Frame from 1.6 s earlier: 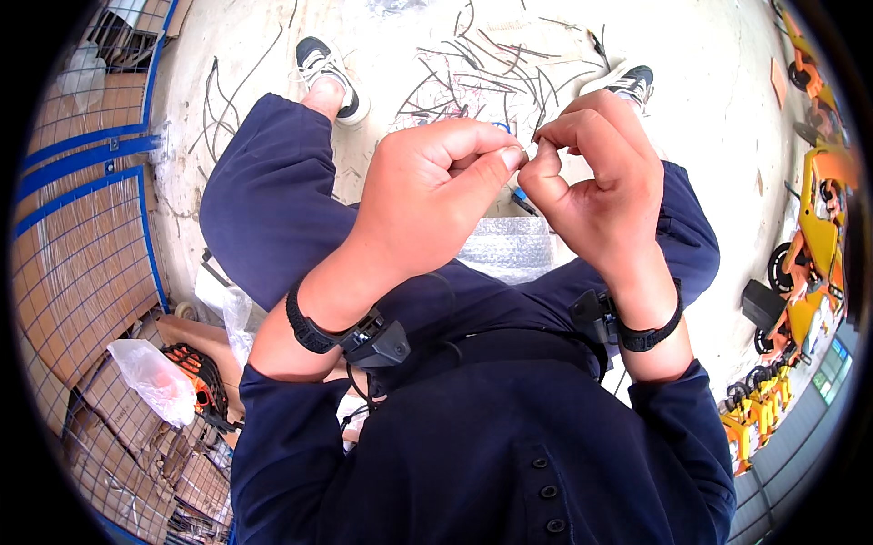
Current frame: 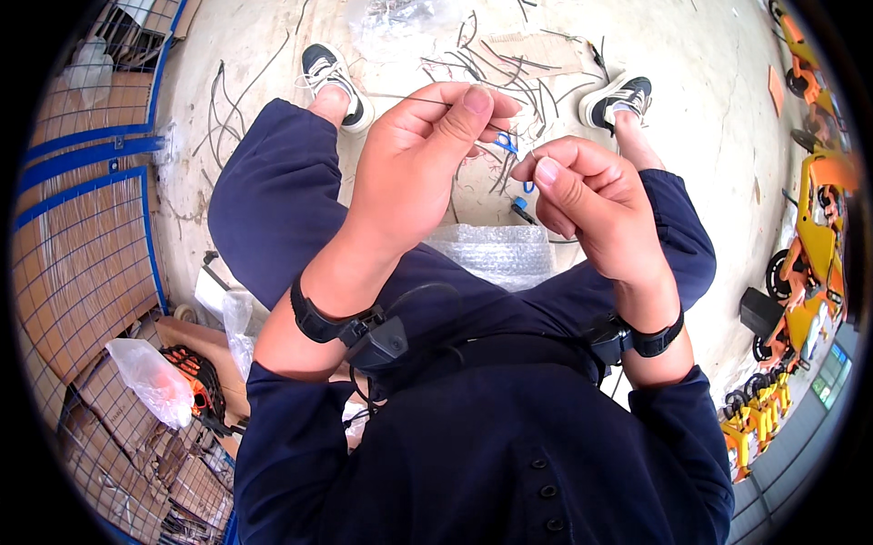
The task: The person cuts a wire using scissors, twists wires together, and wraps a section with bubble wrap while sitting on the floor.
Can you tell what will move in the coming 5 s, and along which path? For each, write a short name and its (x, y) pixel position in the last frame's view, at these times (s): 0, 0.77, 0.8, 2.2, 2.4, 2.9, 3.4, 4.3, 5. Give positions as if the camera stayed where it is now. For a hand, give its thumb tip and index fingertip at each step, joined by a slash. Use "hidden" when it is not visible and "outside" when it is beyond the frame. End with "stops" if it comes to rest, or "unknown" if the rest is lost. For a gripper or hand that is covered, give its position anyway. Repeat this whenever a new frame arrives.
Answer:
thin wire with silver core: (529, 154) (545, 143) (545, 142) (527, 177) (525, 188) (529, 201) (529, 174) (541, 176) (536, 159)
black insulation sleeve: (443, 105) (421, 52) (421, 52) hidden hidden hidden hidden hidden hidden
left hand: (476, 92)/(507, 102) (413, 61)/(423, 37) (394, 51)/(391, 23) (518, 169)/(487, 182) (518, 176)/(491, 188) (513, 172)/(493, 225) (496, 132)/(510, 151) (515, 171)/(524, 156) (508, 161)/(534, 140)
right hand: (546, 167)/(516, 177) (558, 164)/(546, 147) (562, 161)/(552, 142) (536, 189)/(522, 199) (537, 199)/(519, 211) (547, 212)/(519, 228) (560, 183)/(528, 192) (549, 196)/(530, 208) (545, 179)/(540, 164)

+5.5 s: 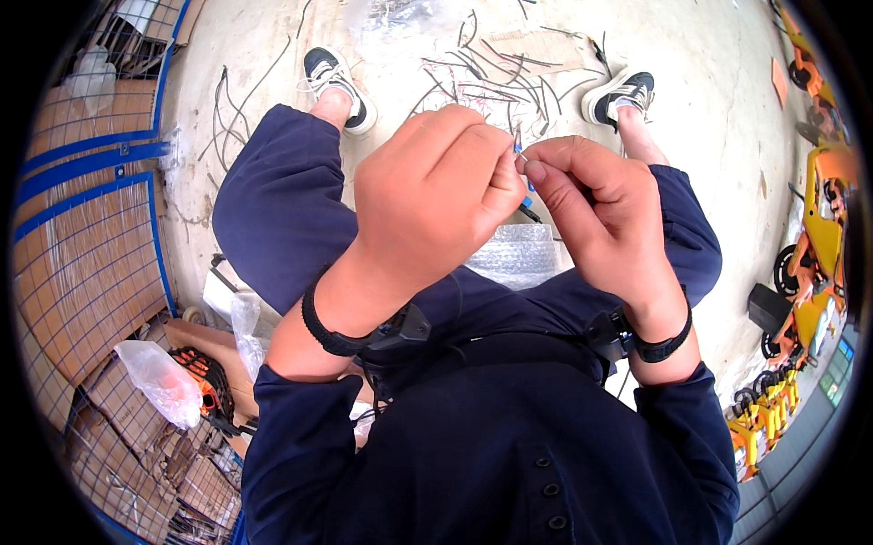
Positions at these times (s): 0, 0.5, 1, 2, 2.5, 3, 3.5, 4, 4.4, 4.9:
thin wire with silver core: (522, 157) (557, 162) (549, 167) (597, 131) (576, 195) (583, 264) (575, 355) (572, 414) (574, 416) (645, 366)
black insulation sleeve: hidden hidden hidden hidden hidden hidden (569, 356) (557, 409) (552, 410) (561, 340)
left hand: (485, 147)/(498, 137) (463, 128)/(457, 129) (513, 166)/(530, 146) (380, 65)/(383, 57) (550, 199)/(576, 178) (569, 266)/(567, 261) (549, 350)/(543, 359) (543, 408)/(534, 418) (527, 411)/(523, 422) (514, 339)/(512, 339)
right hand: (542, 172)/(529, 161) (568, 180)/(551, 181) (579, 168)/(557, 192) (625, 140)/(601, 155) (589, 205)/(581, 209) (594, 275)/(589, 284) (594, 364)/(575, 387) (601, 420)/(577, 437) (600, 424)/(579, 435) (670, 370)/(638, 395)

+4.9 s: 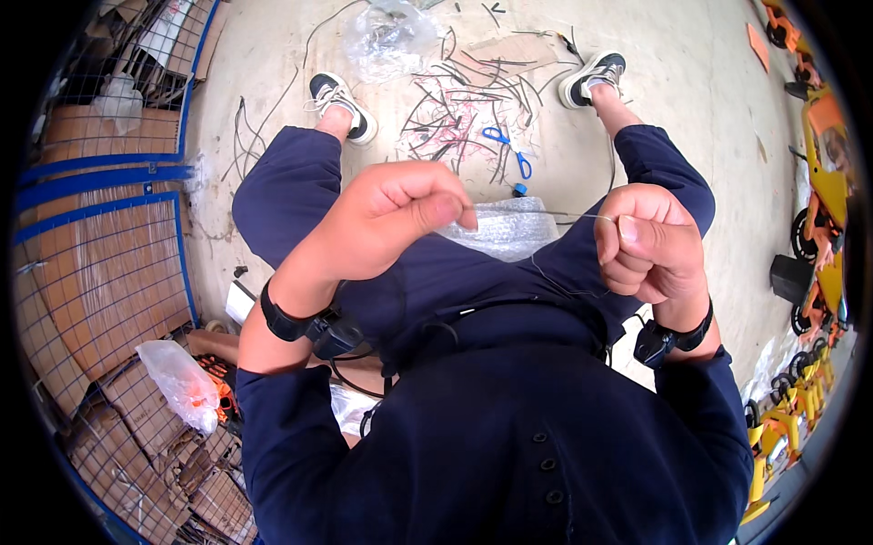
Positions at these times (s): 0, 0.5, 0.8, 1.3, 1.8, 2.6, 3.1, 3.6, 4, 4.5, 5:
thin wire with silver core: (597, 217) (640, 188) (534, 149) (557, 120) (504, 177) (509, 87) (468, 64) (451, 74) (451, 60) (435, 22) (426, 35)
left hand: (456, 202)/(464, 219) (364, 144)/(381, 164) (509, 165)/(525, 151) (540, 131)/(542, 141) (491, 190)/(494, 228) (484, 91)/(486, 102) (428, 73)/(434, 88) (389, 93)/(398, 102) (378, 76)/(389, 94) (318, 47)/(333, 53) (338, 42)/(351, 49)
right hand: (629, 218)/(605, 255) (660, 201)/(643, 231) (548, 162)/(526, 175) (596, 170)/(575, 145) (596, 97)/(593, 90) (537, 95)/(553, 97) (522, 60)/(515, 58) (524, 63)/(515, 62) (537, 47)/(528, 48) (563, 11)/(558, 19) (524, 14)/(512, 15)

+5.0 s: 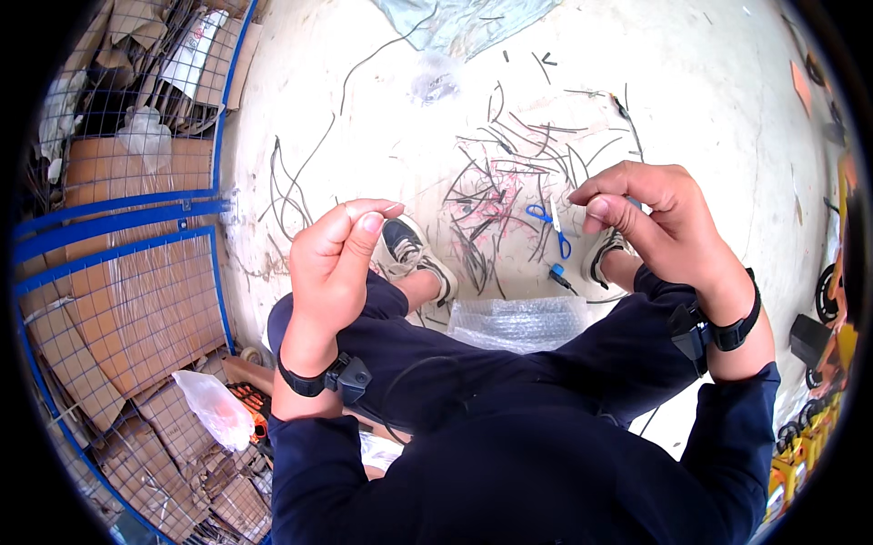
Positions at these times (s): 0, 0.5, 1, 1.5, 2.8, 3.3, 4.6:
thin wire with silver core: (477, 202) (454, 196) (502, 174) (487, 129) (537, 157) (516, 118) (519, 136)
left hand: (376, 215)/(391, 209) (410, 199)/(431, 192) (467, 211)/(484, 208) (370, 171)/(431, 162) (512, 165)/(515, 154) (488, 106)/(522, 110) (489, 116)/(518, 132)
right hand: (595, 205)/(581, 199) (530, 212)/(514, 164) (552, 139)/(522, 145) (592, 109)/(562, 116) (556, 150)/(554, 158) (534, 134)/(530, 142) (538, 147)/(540, 151)

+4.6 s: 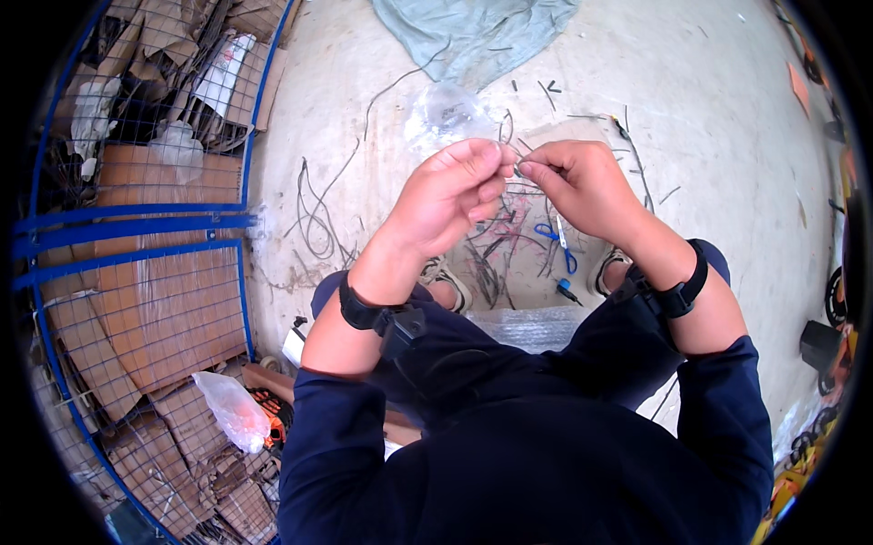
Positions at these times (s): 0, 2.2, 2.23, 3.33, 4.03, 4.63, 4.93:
left hand: (489, 147)/(511, 158) (504, 155)/(513, 159) (501, 153)/(512, 157) (506, 162)/(516, 156) (509, 164)/(513, 160) (498, 153)/(518, 164) (493, 157)/(517, 166)
right hand: (530, 169)/(532, 173) (550, 144)/(548, 148) (549, 146)/(547, 149) (535, 164)/(535, 168) (539, 163)/(537, 166) (531, 171)/(532, 170) (536, 158)/(535, 155)

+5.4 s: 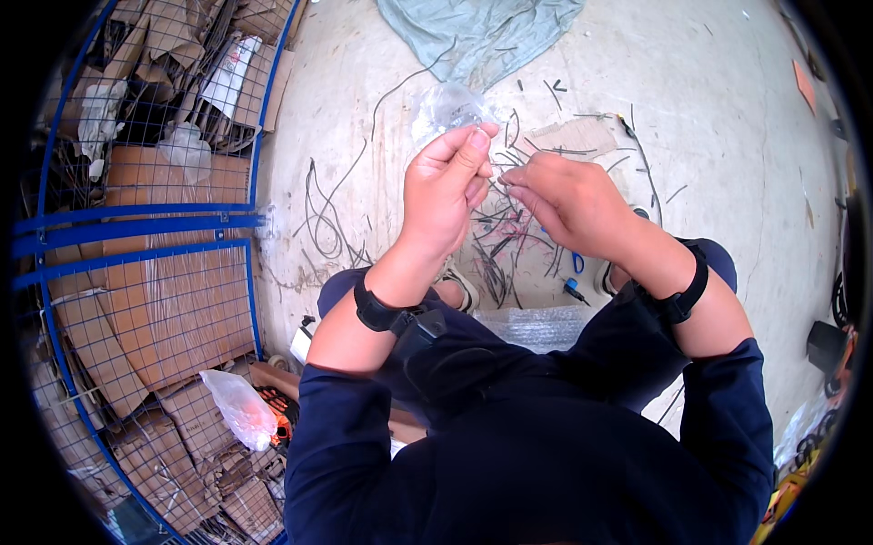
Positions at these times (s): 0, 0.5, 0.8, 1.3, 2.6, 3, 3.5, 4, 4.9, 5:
thin wire with silver core: (491, 155) (520, 156) (516, 158) (520, 167) (531, 162) (509, 155) (526, 162) (521, 161) (530, 170) (521, 164)
left hand: (477, 135)/(492, 130) (511, 156)/(519, 155) (507, 149)/(522, 152) (516, 159)/(523, 169) (518, 167)/(537, 178) (494, 148)/(520, 147) (520, 163)/(530, 177) (505, 158)/(532, 169) (521, 175)/(535, 190) (505, 165)/(528, 180)
right hand: (521, 191)/(515, 182) (537, 171)/(535, 159) (532, 183)/(525, 176) (533, 186)/(534, 169) (540, 149)/(544, 149) (530, 190)/(529, 181) (541, 162)/(543, 155) (535, 171)/(536, 168) (544, 156)/(546, 156) (539, 163)/(542, 163)

